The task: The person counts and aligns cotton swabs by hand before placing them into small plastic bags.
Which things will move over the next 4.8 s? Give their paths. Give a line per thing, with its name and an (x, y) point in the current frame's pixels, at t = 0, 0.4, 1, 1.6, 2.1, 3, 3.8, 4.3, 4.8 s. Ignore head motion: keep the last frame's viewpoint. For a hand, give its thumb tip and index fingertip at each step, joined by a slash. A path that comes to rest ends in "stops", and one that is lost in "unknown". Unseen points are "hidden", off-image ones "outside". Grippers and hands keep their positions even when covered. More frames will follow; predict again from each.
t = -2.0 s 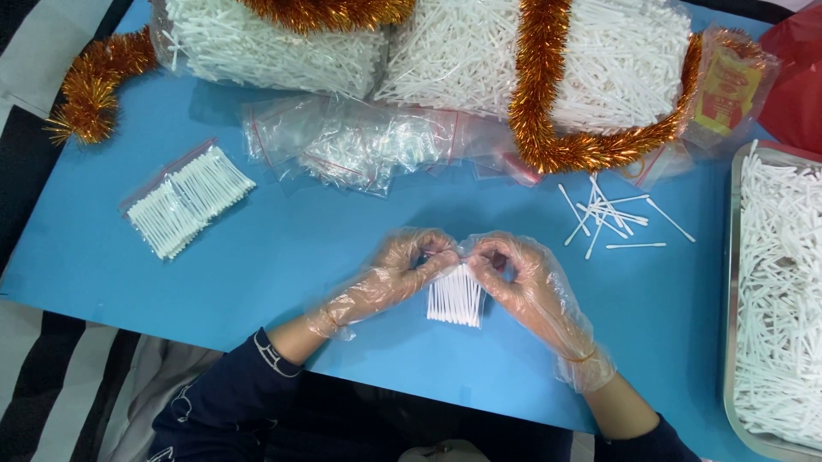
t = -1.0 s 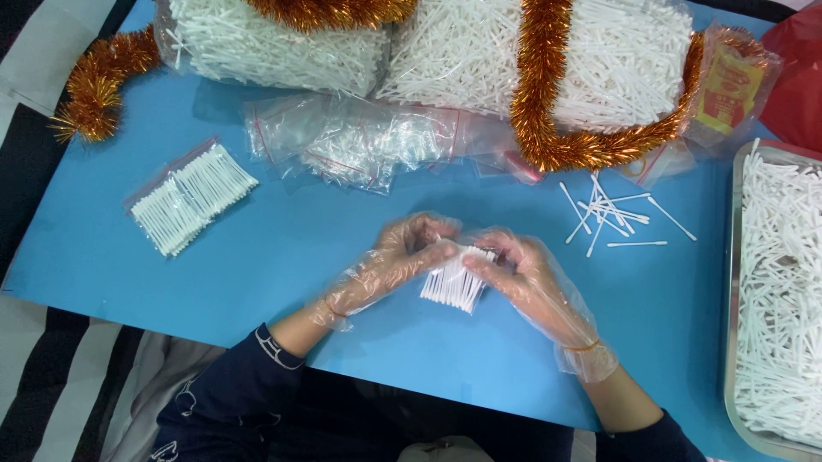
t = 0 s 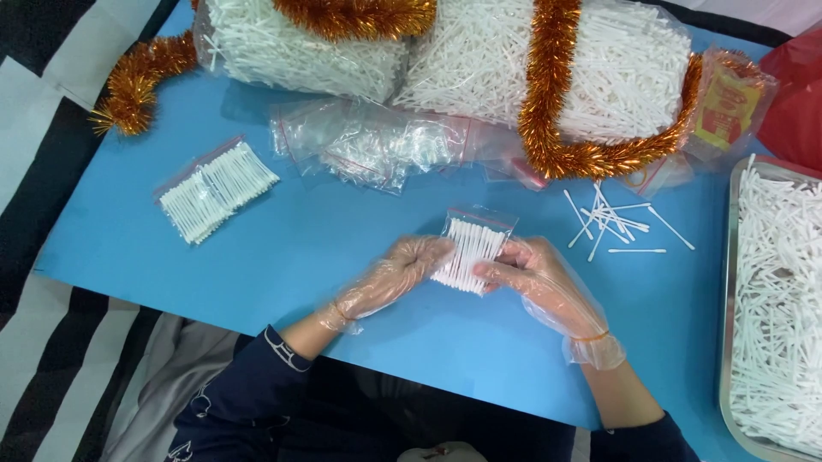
small zip bag of cotton swabs: (473, 253) (423, 266) (224, 227) (164, 245) (155, 245) (170, 239) stops
left hand: (461, 257)/(445, 274) (408, 273)/(394, 282) (191, 247)/(184, 253) (113, 263)/(86, 249) (153, 270)/(67, 215) (158, 260)/(112, 215) (241, 325)/(219, 290) (411, 315)/(394, 264) (575, 282)/(575, 216)
right hand: (469, 270)/(466, 267) (415, 278)/(417, 286) (191, 243)/(191, 199) (151, 247)/(140, 201) (160, 252)/(142, 203) (167, 244)/(146, 201) (244, 291)/(218, 265) (399, 294)/(394, 267) (583, 268)/(595, 243)

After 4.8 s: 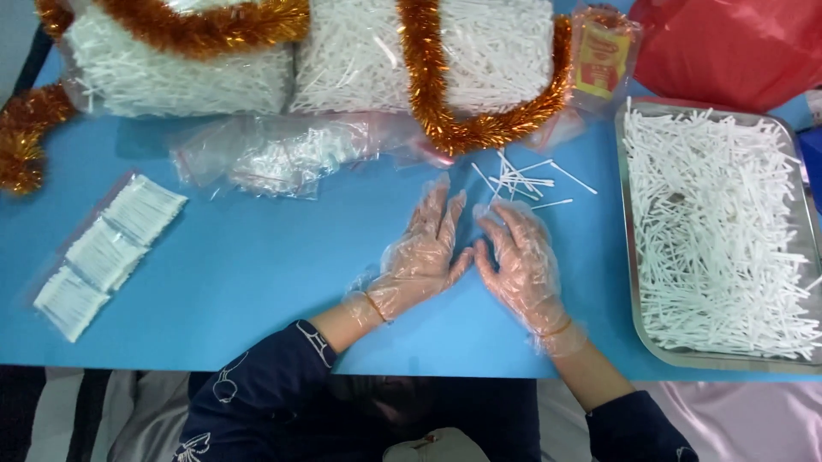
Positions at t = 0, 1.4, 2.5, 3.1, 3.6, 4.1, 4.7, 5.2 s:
small bunch of cotton swabs: (524, 184) (549, 183) (483, 225) (481, 222) (481, 221) (493, 230) (502, 228) (501, 221)
left hand: (471, 252)/(458, 191) (520, 205)/(516, 162) (489, 232)/(493, 256) (482, 222)/(498, 237) (482, 225)/(492, 239) (481, 226)/(478, 247) (484, 230)/(489, 251) (485, 232)/(484, 255)
right hand: (475, 238)/(479, 213) (546, 183)/(532, 187) (483, 218)/(470, 217) (526, 208)/(514, 207) (516, 205)/(506, 218) (496, 221)/(494, 239) (506, 215)/(498, 227) (489, 229)/(495, 246)

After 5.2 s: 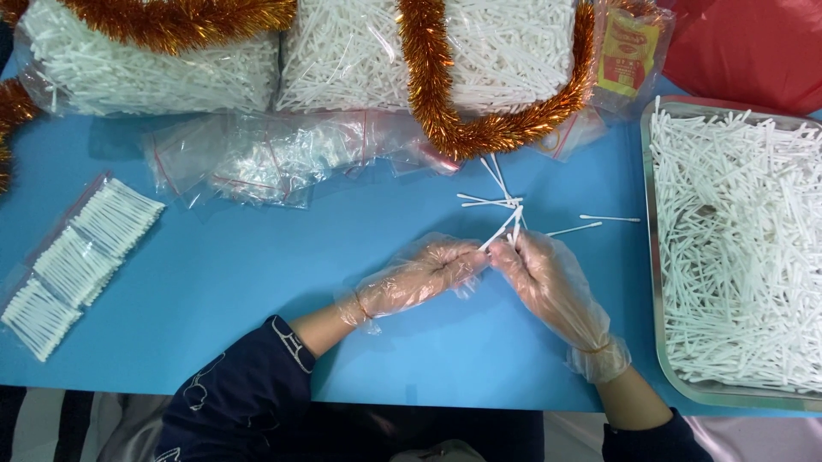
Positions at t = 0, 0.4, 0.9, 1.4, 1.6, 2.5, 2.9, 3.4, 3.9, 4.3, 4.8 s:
small bunch of cotton swabs: (506, 232) (550, 214) (490, 259) (477, 265) (477, 259) (455, 242) (461, 243) (408, 251) (359, 259) (321, 264) (300, 268)
left hand: (489, 255)/(487, 280) (463, 218)/(468, 227) (406, 237)/(427, 253) (473, 278)/(478, 230) (496, 273)/(502, 255) (465, 247)/(476, 265) (472, 260)/(475, 253) (479, 268)/(479, 254) (425, 275)/(418, 251) (327, 290)/(309, 250) (302, 298)/(287, 250)
right hand: (493, 248)/(500, 265) (526, 222)/(527, 245) (481, 255)/(492, 252) (465, 278)/(466, 273) (467, 284)/(465, 283) (463, 273)/(457, 273) (493, 273)/(510, 233) (470, 288)/(442, 272) (437, 293)/(422, 282) (303, 248)/(303, 240) (270, 247)/(272, 227)

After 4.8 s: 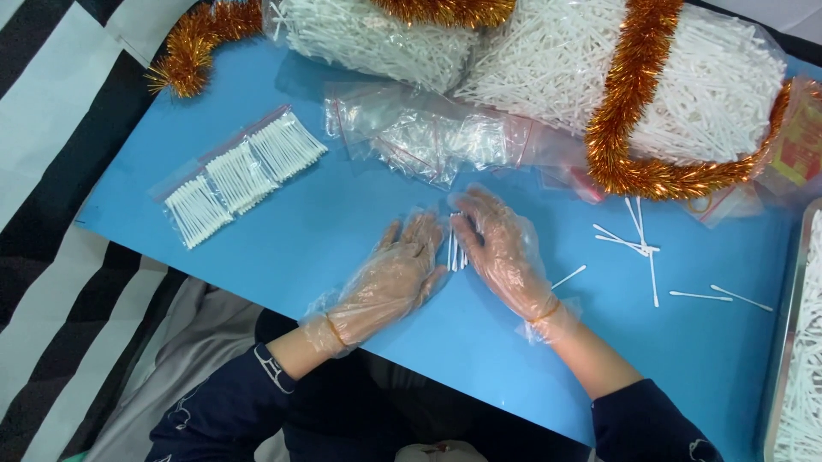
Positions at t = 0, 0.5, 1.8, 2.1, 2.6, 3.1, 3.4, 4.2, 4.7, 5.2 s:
small bunch of cotton swabs: (456, 245) (457, 236) (488, 233) stops
small bunch of cotton swabs: (631, 235) (631, 235) (615, 227) (627, 236) (599, 280) (579, 276) (592, 267) (603, 265) (618, 263) (597, 278)
single cotton swab: (565, 278) (565, 278) (591, 273) (600, 229) (601, 273) hidden hidden hidden hidden hidden
left hand: (447, 273)/(442, 225) (450, 270)/(442, 222) (573, 277)/(571, 279) (601, 221)/(591, 248) (626, 264)/(617, 278) (585, 264)/(573, 285) (616, 233)/(610, 258) (622, 248)/(621, 240) (626, 279)/(622, 271) (665, 289)/(673, 271)
right hand: (452, 218)/(455, 201) (464, 261)/(460, 249) (644, 243)/(636, 241) (654, 244)/(654, 240) (637, 282)/(621, 271) (618, 277)/(598, 263) (633, 284)/(621, 270) (626, 286)/(610, 278) (645, 276)/(622, 266) (604, 288)/(587, 294)

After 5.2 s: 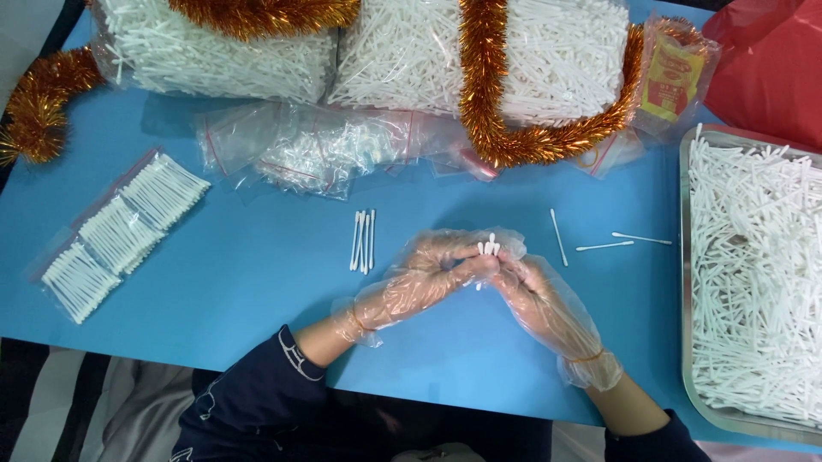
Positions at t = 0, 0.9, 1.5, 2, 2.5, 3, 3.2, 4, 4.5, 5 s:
small bunch of cotton swabs: (488, 257) (502, 262) (430, 243) (379, 229) (375, 231) (376, 248) stops
handful of loose cotton swabs: hidden hidden hidden hidden hidden hidden hidden (763, 301) (764, 283) (807, 272)
left hand: (515, 261)/(524, 240) (495, 288)/(492, 300) (425, 291)/(430, 265) (350, 274)/(329, 221) (348, 283)/(335, 224) (464, 317)/(455, 248) (522, 331)/(515, 264) (783, 331)/(742, 282) (727, 285)/(717, 293) (748, 261)/(737, 246)
right hand: (482, 268)/(472, 277) (485, 279)/(478, 254) (443, 304)/(420, 285) (383, 287)/(346, 261) (356, 282)/(342, 264) (463, 292)/(460, 274) (518, 313)/(520, 289) (740, 316)/(789, 266) (793, 294)/(791, 272) outside

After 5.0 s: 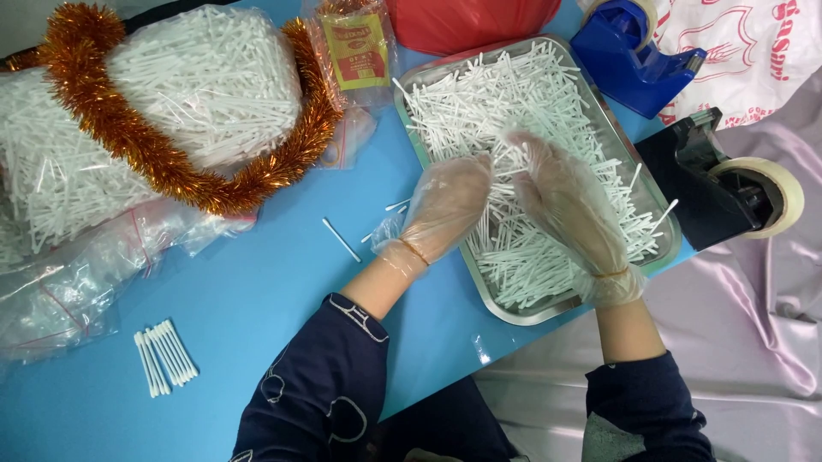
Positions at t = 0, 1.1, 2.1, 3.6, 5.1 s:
handful of loose cotton swabs: (505, 167) (344, 180) (315, 230) (307, 243) (282, 243)
left hand: (477, 175)/(464, 167) (304, 194)/(313, 208) (316, 275)/(281, 180) (300, 265)/(269, 218) (272, 271)/(297, 272)
right hand: (519, 171)/(508, 136) (370, 181)/(349, 150) (330, 253)/(301, 182) (322, 217)/(319, 213) (287, 256)/(272, 237)

